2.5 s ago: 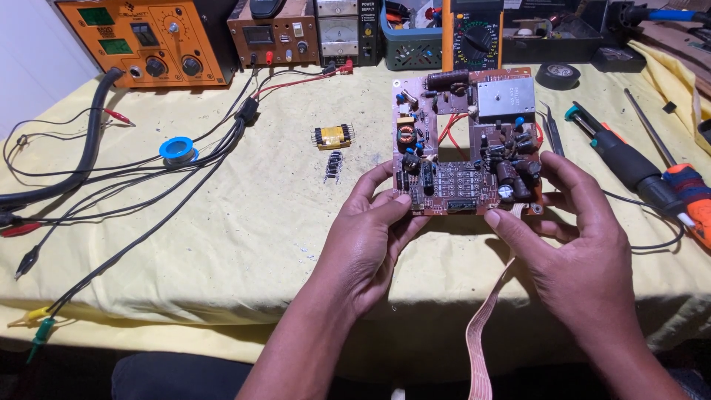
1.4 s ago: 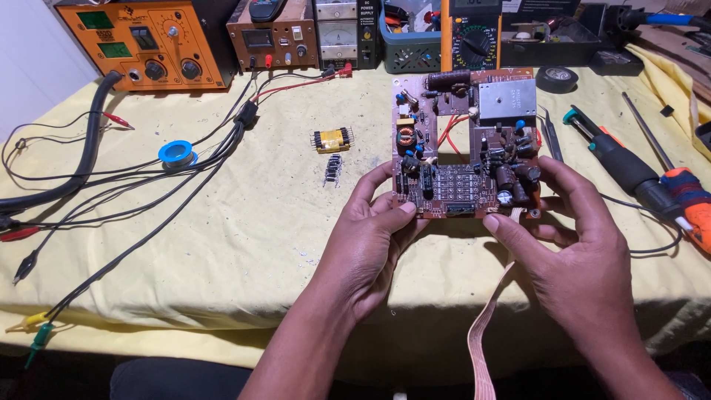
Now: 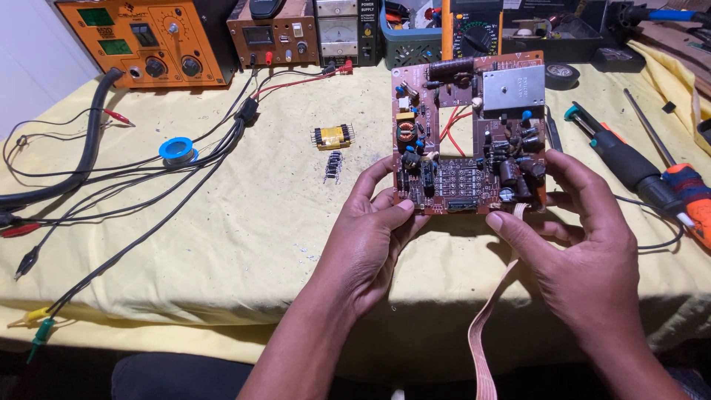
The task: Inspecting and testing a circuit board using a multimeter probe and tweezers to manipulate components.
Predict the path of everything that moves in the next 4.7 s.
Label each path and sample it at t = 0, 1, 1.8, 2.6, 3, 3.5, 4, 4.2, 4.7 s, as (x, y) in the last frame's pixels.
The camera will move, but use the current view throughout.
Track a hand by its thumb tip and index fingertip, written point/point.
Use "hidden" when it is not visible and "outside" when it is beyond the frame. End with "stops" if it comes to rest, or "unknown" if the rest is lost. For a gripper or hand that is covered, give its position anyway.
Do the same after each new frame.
circuit board with ribbon cable: (469, 136) (494, 94) (446, 118) (443, 121) (465, 99) (466, 135) (450, 142) stops
curved metal tweezers: (553, 132) (553, 132) (553, 132) (553, 132) (553, 132) (553, 132) (553, 132) (548, 138) (581, 123)
left hand: (414, 209)/(401, 157) (458, 129)/(463, 133) (445, 172)/(477, 160) (441, 168)/(477, 162) (459, 154)/(480, 165) (434, 149)/(402, 145) (412, 148)/(396, 147) (417, 153)/(397, 148) (421, 155)/(402, 143)
right hand: (495, 217)/(539, 154) (459, 214)/(511, 113) (442, 221)/(450, 162) (441, 228)/(446, 173) (449, 203)/(462, 137) (492, 231)/(477, 204) (541, 139)/(551, 134) (545, 145)/(555, 130) (577, 125)/(591, 117)

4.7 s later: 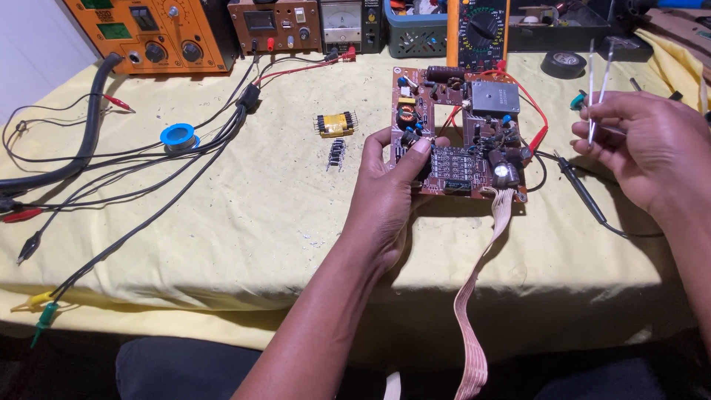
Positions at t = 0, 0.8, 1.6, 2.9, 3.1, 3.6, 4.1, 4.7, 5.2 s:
curved metal tweezers: (594, 102) (484, 181) (486, 176) (477, 181) (477, 181) (496, 188) (482, 184) (489, 184) (506, 189)
left hand: (428, 140)/(409, 129) (421, 154)/(402, 136) stops
right hand: (585, 112)/(599, 104) (485, 189)/(492, 207) (485, 187)/(490, 203) (472, 193)/(476, 208) (471, 193)/(477, 210) (486, 198)/(492, 218) (473, 199)/(480, 221) (478, 200)/(485, 219) (496, 202)/(503, 222)

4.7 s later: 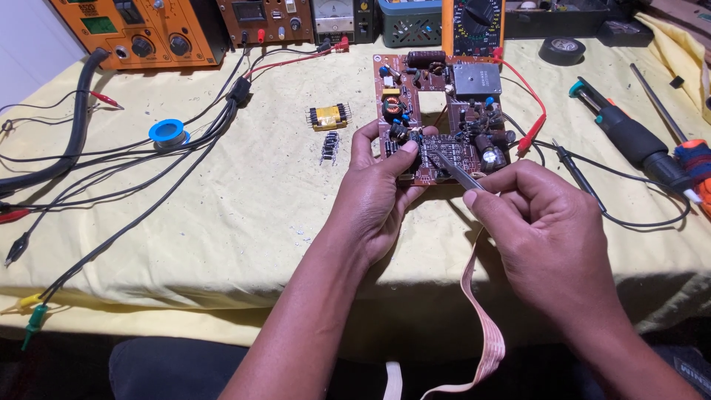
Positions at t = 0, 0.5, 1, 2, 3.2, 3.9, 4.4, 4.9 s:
curved metal tweezers: (465, 181) (481, 182) (476, 176) (469, 182) (495, 170) (487, 166) (486, 169) (493, 173)
right hand: (470, 194)/(477, 214) (489, 195)/(496, 216) (481, 190)/(486, 210) (475, 194)/(480, 214) (498, 181)/(507, 208) (493, 175)/(497, 197) (492, 179)/(498, 203) (498, 183)/(510, 213)

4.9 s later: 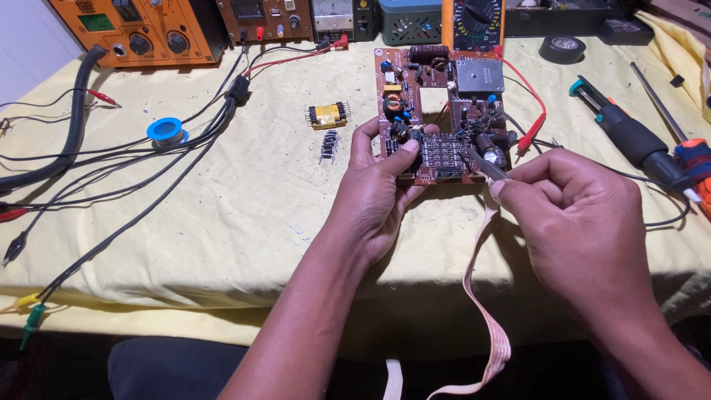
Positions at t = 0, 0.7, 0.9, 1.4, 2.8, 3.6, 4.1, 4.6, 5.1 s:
curved metal tweezers: (493, 172) (492, 177) (485, 181) (499, 181) (481, 176) (495, 139) (507, 142) (544, 132) (572, 138)
right hand: (499, 183)/(510, 213) (496, 188)/(508, 216) (490, 191)/(500, 218) (503, 188)/(514, 217) (486, 184)/(498, 212) (501, 160)/(511, 179) (513, 165)/(522, 183) (541, 152)/(540, 152) (562, 154)/(575, 153)

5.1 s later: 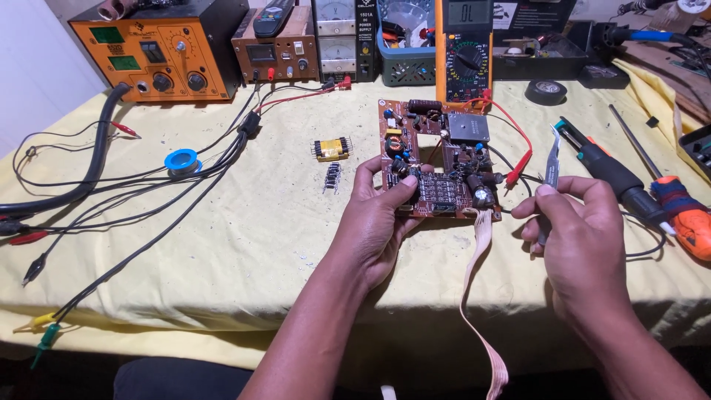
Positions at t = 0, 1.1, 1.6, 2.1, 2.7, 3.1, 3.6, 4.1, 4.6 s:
curved metal tweezers: (552, 174) (524, 186) (522, 183) (524, 183) (528, 188) (533, 194) (528, 182) stops
right hand: (543, 188)/(555, 188) (529, 196)/(523, 178) (526, 198)/(526, 170) (528, 198)/(526, 169) (532, 201)/(523, 184) (539, 211)/(532, 197) (526, 194)/(528, 197) (522, 197)/(518, 193) (522, 198)/(517, 193)

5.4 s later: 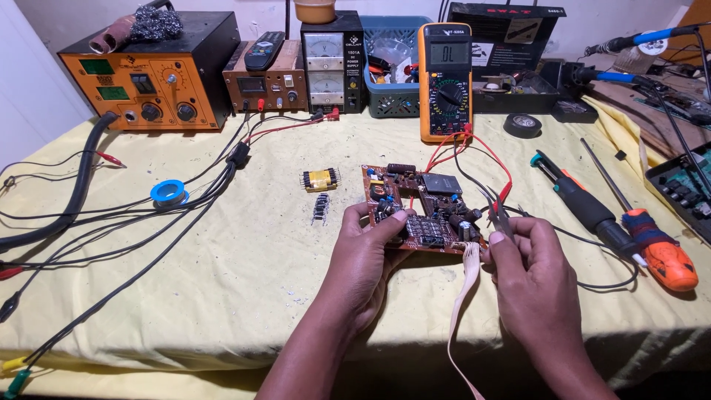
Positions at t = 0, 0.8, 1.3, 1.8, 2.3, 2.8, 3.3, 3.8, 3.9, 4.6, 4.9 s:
circuit board with ribbon cable: (421, 207) (421, 207) (422, 208) (422, 206) (423, 208) (423, 208) (432, 202) (463, 176) (471, 171) (427, 202) (426, 198)
curved metal tweezers: (503, 223) (503, 221) (494, 220) (495, 221) (502, 220) (500, 227) (531, 223) (559, 195) (569, 184) (470, 195) (512, 209)
left hand: (402, 212)/(387, 205) (405, 213)/(386, 204) (401, 212)/(386, 204) (401, 213)/(387, 204) (401, 213)/(387, 205) (399, 215)/(386, 207) (397, 223)/(385, 198) (417, 210)/(400, 183) (439, 198)/(399, 178) (423, 158)/(437, 179) (385, 173)/(393, 174)
right hand: (498, 235)/(498, 236) (494, 231)/(500, 247) (494, 232)/(493, 238) (493, 231)/(491, 239) (499, 234)/(496, 216) (497, 237)/(487, 226) (512, 218)/(495, 221) (527, 190)/(525, 195) (532, 170)/(531, 188) (454, 205)/(449, 173) (513, 207)/(506, 203)

